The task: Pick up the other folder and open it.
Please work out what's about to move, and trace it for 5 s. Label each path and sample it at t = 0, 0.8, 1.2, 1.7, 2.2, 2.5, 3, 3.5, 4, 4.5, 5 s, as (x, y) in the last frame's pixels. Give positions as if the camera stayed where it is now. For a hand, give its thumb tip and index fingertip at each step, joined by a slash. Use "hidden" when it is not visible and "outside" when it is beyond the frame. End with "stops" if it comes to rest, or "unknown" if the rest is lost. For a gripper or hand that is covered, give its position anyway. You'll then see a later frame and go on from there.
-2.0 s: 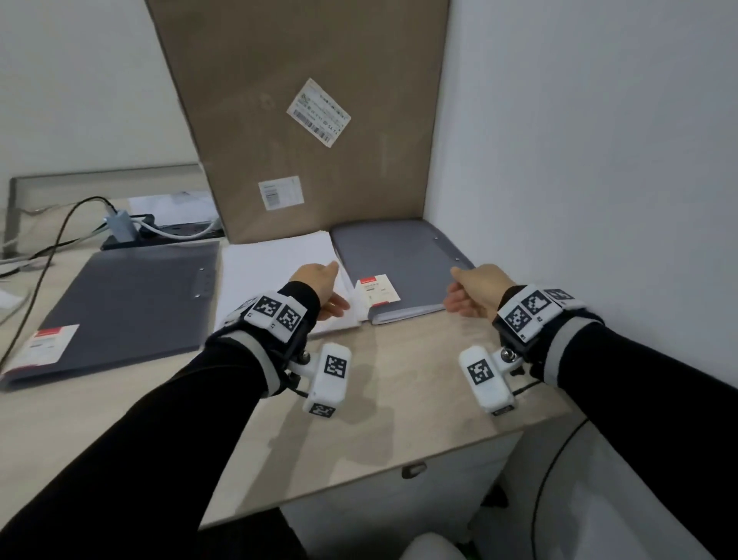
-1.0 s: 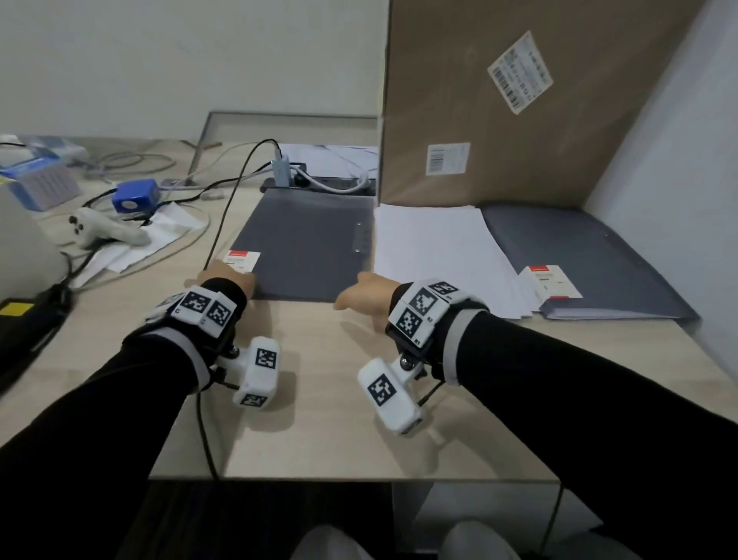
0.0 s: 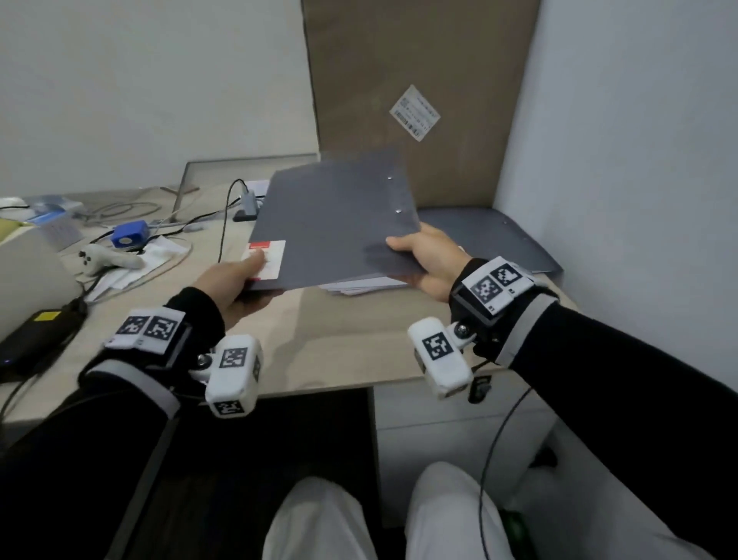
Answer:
grey clip folder: (334, 225) (524, 338) (552, 336) (477, 364) (451, 363) (461, 370) (468, 380) (468, 381) (467, 381) (457, 403) (457, 403)
left hand: (261, 251)/(269, 263) (510, 389)/(474, 334) (539, 341)/(512, 342) (448, 240)/(468, 238) (319, 383)/(335, 346) (329, 396)/(327, 381) (327, 398)/(325, 332) (323, 400)/(328, 341) (322, 312)/(319, 346) (315, 323)/(302, 328) (421, 315)/(416, 309)
right hand: (387, 245)/(383, 224) (621, 385)/(597, 356) (672, 333)/(637, 307) (465, 237)/(438, 234) (436, 364)/(454, 327) (460, 372)/(468, 327) (411, 383)/(419, 324) (411, 388)/(419, 328) (411, 388)/(419, 327) (396, 398)/(405, 335) (460, 322)/(464, 298)

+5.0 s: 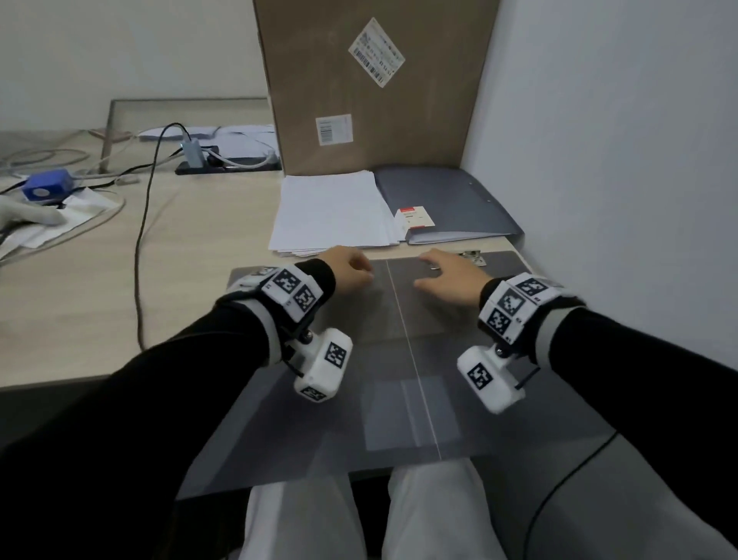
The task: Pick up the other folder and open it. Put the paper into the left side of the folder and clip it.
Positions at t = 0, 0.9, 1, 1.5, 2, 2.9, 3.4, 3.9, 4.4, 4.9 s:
thick stack of white paper: (332, 211) (332, 211) (332, 211) (332, 211) (332, 211) (332, 211) (336, 207) (332, 207) (332, 204) (325, 196)
left hand: (373, 276)/(368, 270) (418, 305)/(408, 267) (417, 305)/(409, 267) (416, 307)/(407, 268) (419, 306)/(409, 267) (294, 225)/(272, 223) (312, 220)/(286, 218) (301, 221)/(275, 215) (288, 204)/(287, 212) (279, 219)/(272, 220)
right hand: (413, 283)/(419, 259) (421, 277)/(420, 253) (421, 279)/(421, 255) (508, 250)/(486, 231) (515, 272)/(510, 241) (373, 229)/(383, 213) (371, 228)/(390, 215) (368, 230)/(385, 222) (368, 227)/(380, 229) (370, 222)/(385, 210)

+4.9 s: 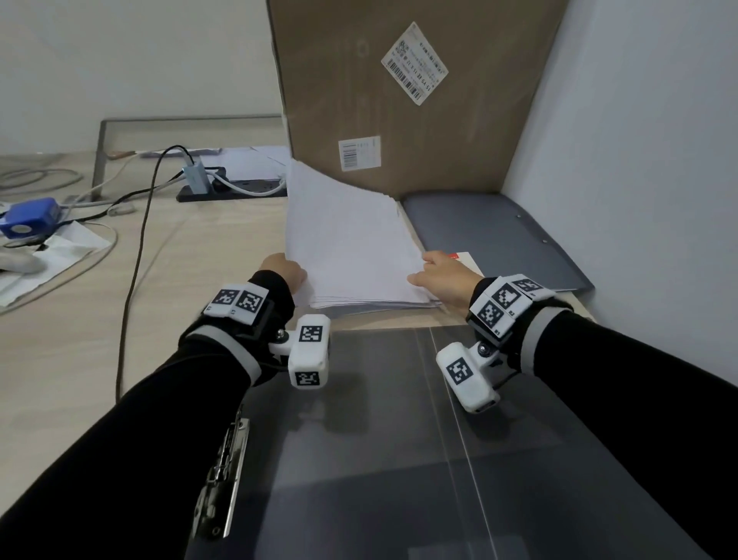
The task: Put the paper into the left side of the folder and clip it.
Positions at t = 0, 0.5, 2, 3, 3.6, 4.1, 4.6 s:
grey clip folder: (459, 445) (459, 445) (459, 445) (446, 468) (474, 394) (475, 402) (476, 413)
thick stack of white paper: (352, 242) (366, 219) (361, 207) (384, 357) (348, 446) (345, 456) (336, 468)
left hand: (295, 273)/(286, 270) (279, 285)/(290, 257) (318, 246)/(309, 239) (242, 391)/(248, 405) (217, 480)/(225, 447) unknown
right hand: (407, 276)/(423, 257) (423, 232)/(409, 223) (406, 263)/(417, 242) (456, 404)/(450, 386) (427, 492)/(424, 464) (420, 502)/(421, 465) (414, 502)/(414, 471)

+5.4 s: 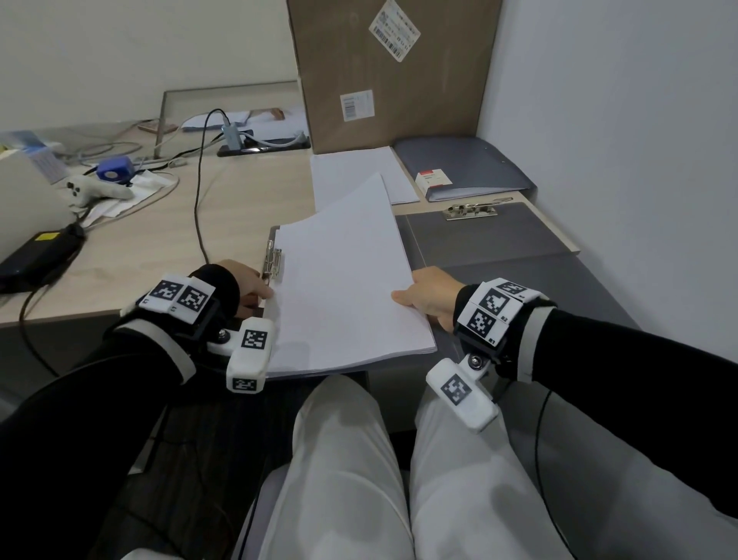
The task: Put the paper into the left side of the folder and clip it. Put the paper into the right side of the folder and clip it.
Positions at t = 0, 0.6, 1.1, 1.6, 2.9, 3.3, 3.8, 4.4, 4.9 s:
grey clip folder: (436, 260) (441, 310) (471, 310) (434, 302) stops
thick stack of white paper: (344, 283) (349, 293) (346, 295) (348, 302) stops
thin stack of white paper: (355, 173) (355, 173) (355, 173) (355, 173) (355, 173) (355, 173) (355, 173) (363, 159) (353, 142)
left hand: (268, 301)/(272, 293) (275, 294)/(263, 258) (272, 296)/(268, 260) (273, 271)/(266, 268) (277, 306)/(265, 257) (281, 303)/(268, 262) (307, 224)/(296, 215) (335, 185)/(321, 194) (317, 172)/(313, 173)
right hand: (389, 297)/(394, 293) (394, 292)/(424, 293) (337, 292)/(351, 238) (335, 300)/(349, 243) (336, 299)/(348, 242) (336, 295)/(350, 242) (385, 214)/(396, 197) (392, 207)/(410, 194) (393, 194)/(406, 189)

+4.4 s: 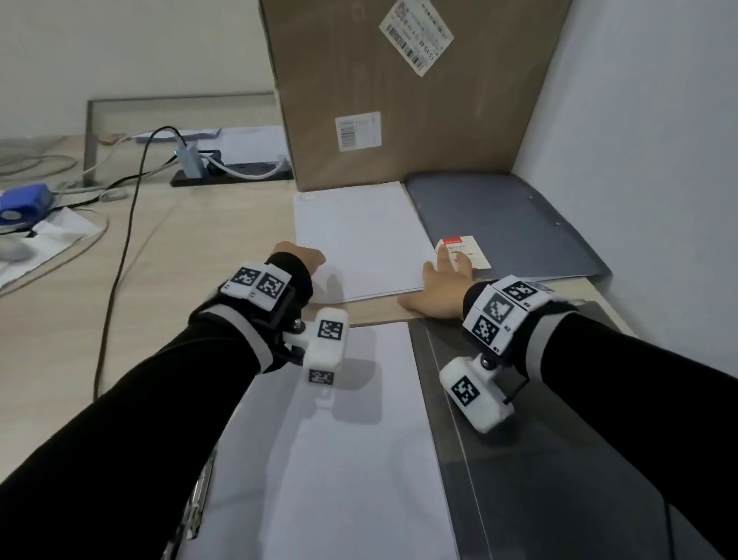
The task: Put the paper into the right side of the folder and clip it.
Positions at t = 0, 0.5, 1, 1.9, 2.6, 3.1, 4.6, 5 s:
grey clip folder: (461, 450) (461, 450) (461, 450) (461, 450) (359, 436) (355, 466) stops
thin stack of white paper: (363, 240) (348, 218) (408, 206) (653, 320) (520, 384) (511, 482) (495, 464) (510, 501)
left hand: (320, 259)/(302, 266) (294, 244)/(290, 239) (319, 292)/(321, 252) (473, 468)/(448, 393) (365, 405)/(343, 378) (400, 426)/(403, 434) (389, 414)/(363, 375) (463, 543)/(423, 403)
right hand: (404, 298)/(429, 270) (406, 282)/(423, 264) (494, 236)/(471, 221) outside/(734, 389) (614, 463)/(597, 442) (614, 465)/(625, 478) (601, 438)/(608, 446) (641, 456)/(615, 421)

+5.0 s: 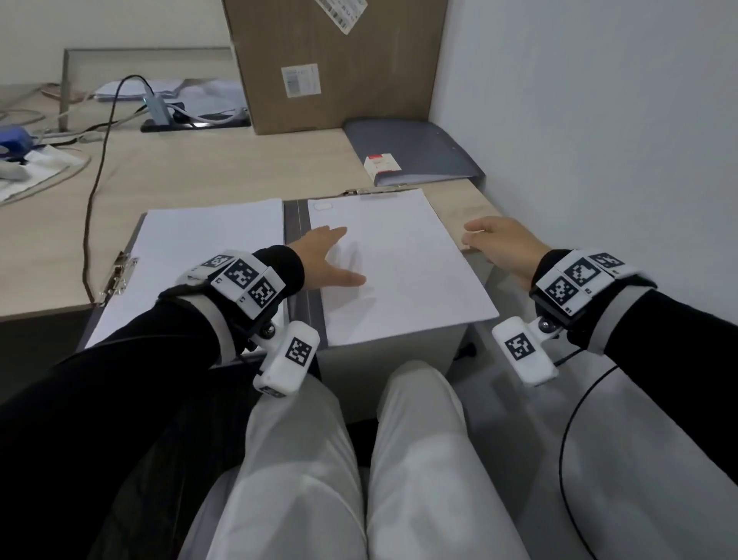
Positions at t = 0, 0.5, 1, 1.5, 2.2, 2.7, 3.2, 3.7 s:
grey clip folder: (307, 298) (299, 273) (301, 279) stops
left hand: (364, 280)/(344, 225) (369, 356)/(363, 271) (377, 312)/(348, 245) (381, 198)/(370, 171) (402, 165)/(398, 164) (330, 191)/(328, 194) (329, 198)/(331, 187) (351, 258)/(353, 234)
right hand: (465, 237)/(460, 232) (456, 276)/(462, 292) (456, 263)/(464, 254) (392, 222)/(416, 188) (388, 233)/(411, 198) (388, 233)/(410, 200) (389, 230)/(413, 198) (458, 240)/(464, 248)

